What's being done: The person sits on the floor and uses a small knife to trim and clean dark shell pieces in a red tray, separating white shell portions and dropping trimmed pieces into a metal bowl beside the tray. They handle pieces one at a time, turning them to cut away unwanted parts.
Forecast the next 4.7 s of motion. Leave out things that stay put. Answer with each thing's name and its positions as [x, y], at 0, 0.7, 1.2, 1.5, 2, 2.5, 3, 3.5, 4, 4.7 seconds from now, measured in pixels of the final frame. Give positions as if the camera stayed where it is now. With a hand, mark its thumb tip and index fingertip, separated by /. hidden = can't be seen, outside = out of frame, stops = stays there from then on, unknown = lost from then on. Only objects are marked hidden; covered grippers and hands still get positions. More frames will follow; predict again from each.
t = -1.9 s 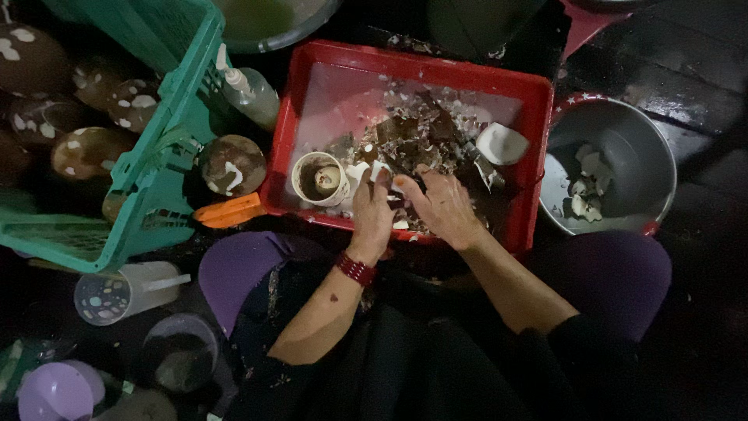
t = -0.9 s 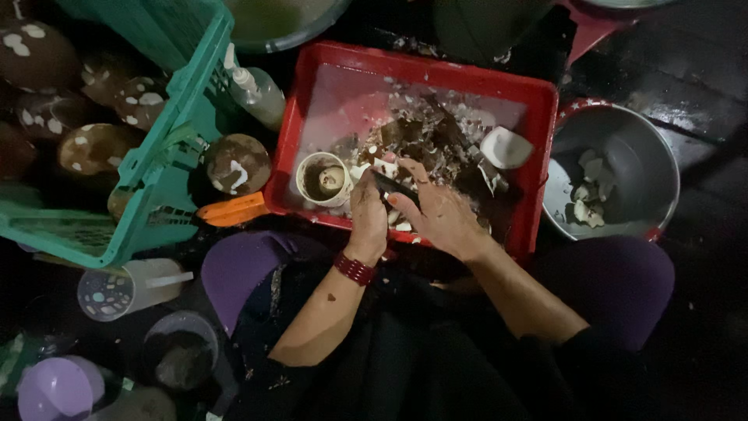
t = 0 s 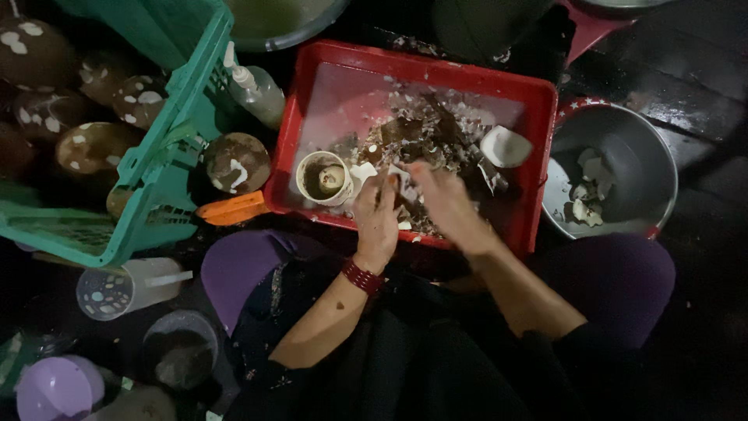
white coconut piece with brown skin: [397, 178] [383, 183] [383, 186] [380, 188] [385, 186] [397, 179] [382, 183] [387, 184] [385, 187] [410, 179]
left hand: [386, 175]/[395, 176] [379, 174]/[391, 174] [376, 171]/[387, 171] [375, 174]/[385, 169] [382, 181]/[393, 176] [380, 170]/[391, 171] [391, 181]/[386, 155] [397, 188]/[394, 175] [378, 183]/[373, 172] [396, 186]/[384, 180]
right hand: [412, 168]/[404, 179] [396, 192]/[409, 163] [398, 193]/[410, 160] [396, 196]/[407, 166] [398, 191]/[412, 171] [418, 184]/[411, 171] [402, 191]/[414, 168] [403, 186]/[418, 172] [404, 193]/[421, 143] [442, 164]/[436, 167]

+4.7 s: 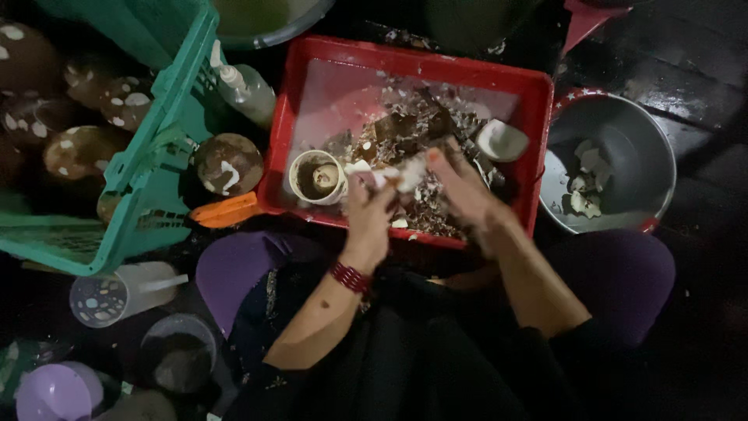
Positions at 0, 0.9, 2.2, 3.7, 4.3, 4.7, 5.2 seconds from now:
small dark-bladed knife: hidden [562, 143] [410, 185] [409, 183] stops
white coconut piece with brown skin: [404, 175] hidden [599, 162] stops
broad brown-skinned coconut piece: hidden [393, 189] [385, 191] [387, 192] [389, 188] [410, 186] [390, 187]
left hand: [392, 182]/[379, 176] [407, 204]/[393, 191] [394, 188]/[401, 184] [387, 182]/[398, 179] [390, 183]/[397, 171] [407, 191]/[406, 171] [386, 184]/[387, 167]
right hand: [438, 158]/[432, 161] [551, 160]/[556, 143] [398, 192]/[419, 170] [405, 196]/[413, 191] [404, 185]/[416, 171] [423, 165]/[425, 177] [407, 185]/[422, 149]

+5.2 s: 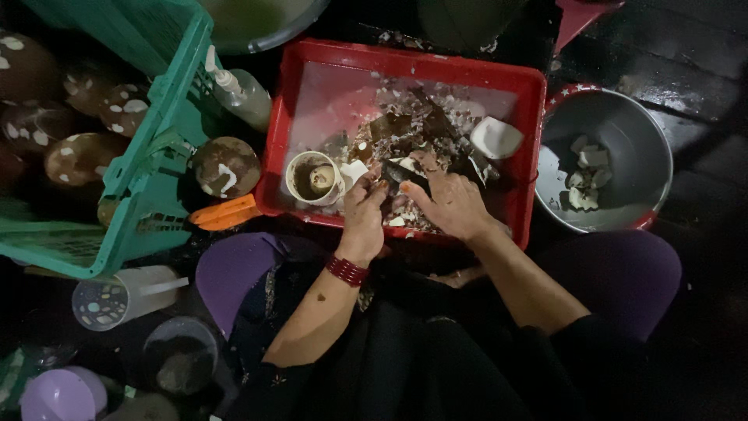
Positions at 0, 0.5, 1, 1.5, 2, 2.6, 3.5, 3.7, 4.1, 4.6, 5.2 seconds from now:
broad brown-skinned coconut piece: [388, 187] [388, 188] [398, 186] [390, 188] [396, 173] [385, 186] [391, 194] [394, 194] [388, 192] [400, 194] [386, 191]
left hand: [383, 184]/[384, 167] [381, 184]/[382, 167] [398, 191]/[399, 173] [388, 186]/[389, 170] [401, 190]/[393, 163] [390, 186]/[397, 175] [400, 201]/[392, 174] [409, 201]/[401, 183] [405, 201]/[397, 181] [420, 201]/[406, 183] [391, 187]/[397, 157]
right hand: [405, 185]/[418, 148] [407, 186]/[417, 151] [409, 175]/[425, 167] [407, 185]/[421, 163] [423, 169]/[425, 169] [394, 188]/[415, 138] [400, 182]/[413, 165] [402, 176]/[418, 160] [397, 181]/[407, 171] [403, 178]/[431, 189] [407, 200]/[420, 145]

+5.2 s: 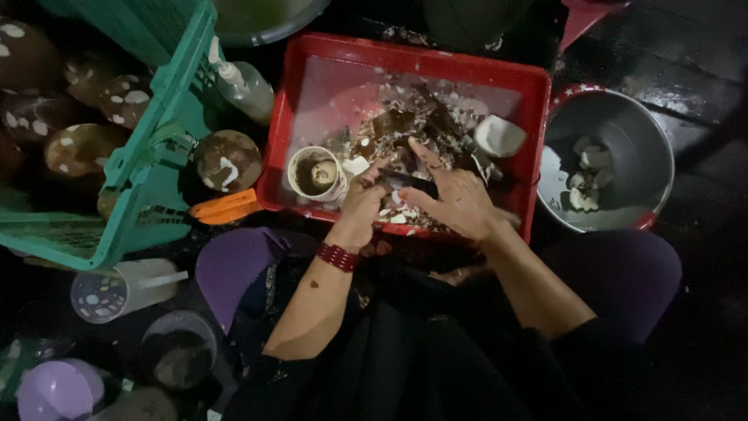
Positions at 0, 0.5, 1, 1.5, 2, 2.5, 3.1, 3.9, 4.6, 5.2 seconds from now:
broad brown-skinned coconut piece: [387, 188] [387, 188] [387, 187] [385, 194] [387, 189] [386, 192] [386, 191] [385, 192] [395, 204] [383, 188]
left hand: [392, 184]/[398, 155] [388, 189]/[396, 156] [396, 194]/[406, 182] [380, 201]/[396, 159] [385, 199]/[398, 170] [382, 201]/[397, 164] [396, 198]/[397, 188] [386, 197]/[398, 170] [411, 206]/[415, 197] [391, 191]/[400, 184]
right hand: [409, 198]/[423, 143] [400, 196]/[419, 136] [404, 195]/[413, 150] [401, 207]/[413, 147] [399, 197]/[413, 156] [395, 203]/[413, 151] [397, 193]/[411, 163] [399, 202]/[411, 146] [400, 203]/[398, 180] [399, 195]/[415, 139]

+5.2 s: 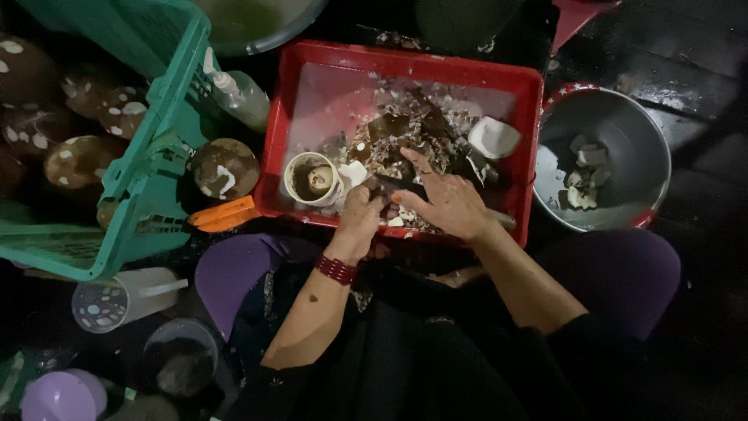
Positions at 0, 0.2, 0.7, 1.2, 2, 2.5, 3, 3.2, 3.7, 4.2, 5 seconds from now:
small dark-bladed knife: [410, 187] [410, 190] [407, 185] [401, 194] [402, 194] [406, 185] [404, 188] [404, 189] [406, 189] [407, 188] [553, 125]
broad brown-skinned coconut piece: [381, 191] [380, 193] [384, 195] [379, 197] [379, 197] [381, 190] [377, 195] [379, 194] [401, 187] [388, 185] [538, 135]
left hand: [389, 194]/[398, 187] [383, 197]/[393, 177] [393, 202]/[402, 196] [382, 198]/[394, 184] [385, 198]/[397, 184] [391, 190]/[399, 180] [387, 198]/[394, 176] [388, 198]/[387, 192] [397, 190]/[402, 178] [389, 187]/[390, 169] [390, 176]/[388, 161]
right hand: [396, 198]/[411, 142] [399, 200]/[408, 152] [391, 192]/[412, 168] [388, 204]/[413, 175] [392, 202]/[412, 169] [398, 196]/[406, 158] [392, 197]/[415, 164] [392, 197]/[412, 173] [417, 161]/[421, 171] [402, 197]/[408, 160] [533, 143]/[560, 160]

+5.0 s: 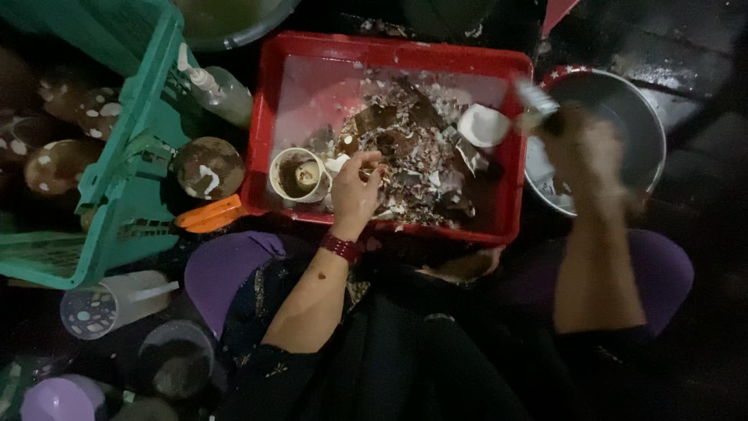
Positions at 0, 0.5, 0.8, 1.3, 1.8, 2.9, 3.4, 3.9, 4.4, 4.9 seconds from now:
small dark-bladed knife: [545, 110] [470, 139] [408, 172] [400, 176] [393, 179] [393, 167] [394, 165] [396, 170] [393, 167] hidden
broad brown-skinned coconut piece: [529, 120] [566, 127] stops
small brown-skinned coconut piece: hidden [394, 175] [381, 175] [375, 182] [371, 184] [374, 183] [376, 182] [379, 179] [377, 179] [395, 171]
left hand: [381, 168]/[378, 153] [402, 176]/[398, 166] [400, 177]/[400, 165] [388, 173]/[394, 150] [385, 183]/[381, 171] [391, 176]/[391, 165] [393, 181]/[388, 172] [387, 173]/[392, 160] [390, 179]/[394, 170] [389, 172]/[395, 163]
right hand: [525, 129]/[553, 145] [459, 160]/[466, 129] [401, 182]/[406, 139] [398, 188]/[408, 135] [387, 189]/[403, 148] [393, 179]/[399, 154] [394, 176]/[399, 162] [397, 176]/[395, 154] [391, 174]/[395, 156] [418, 145]/[412, 163]

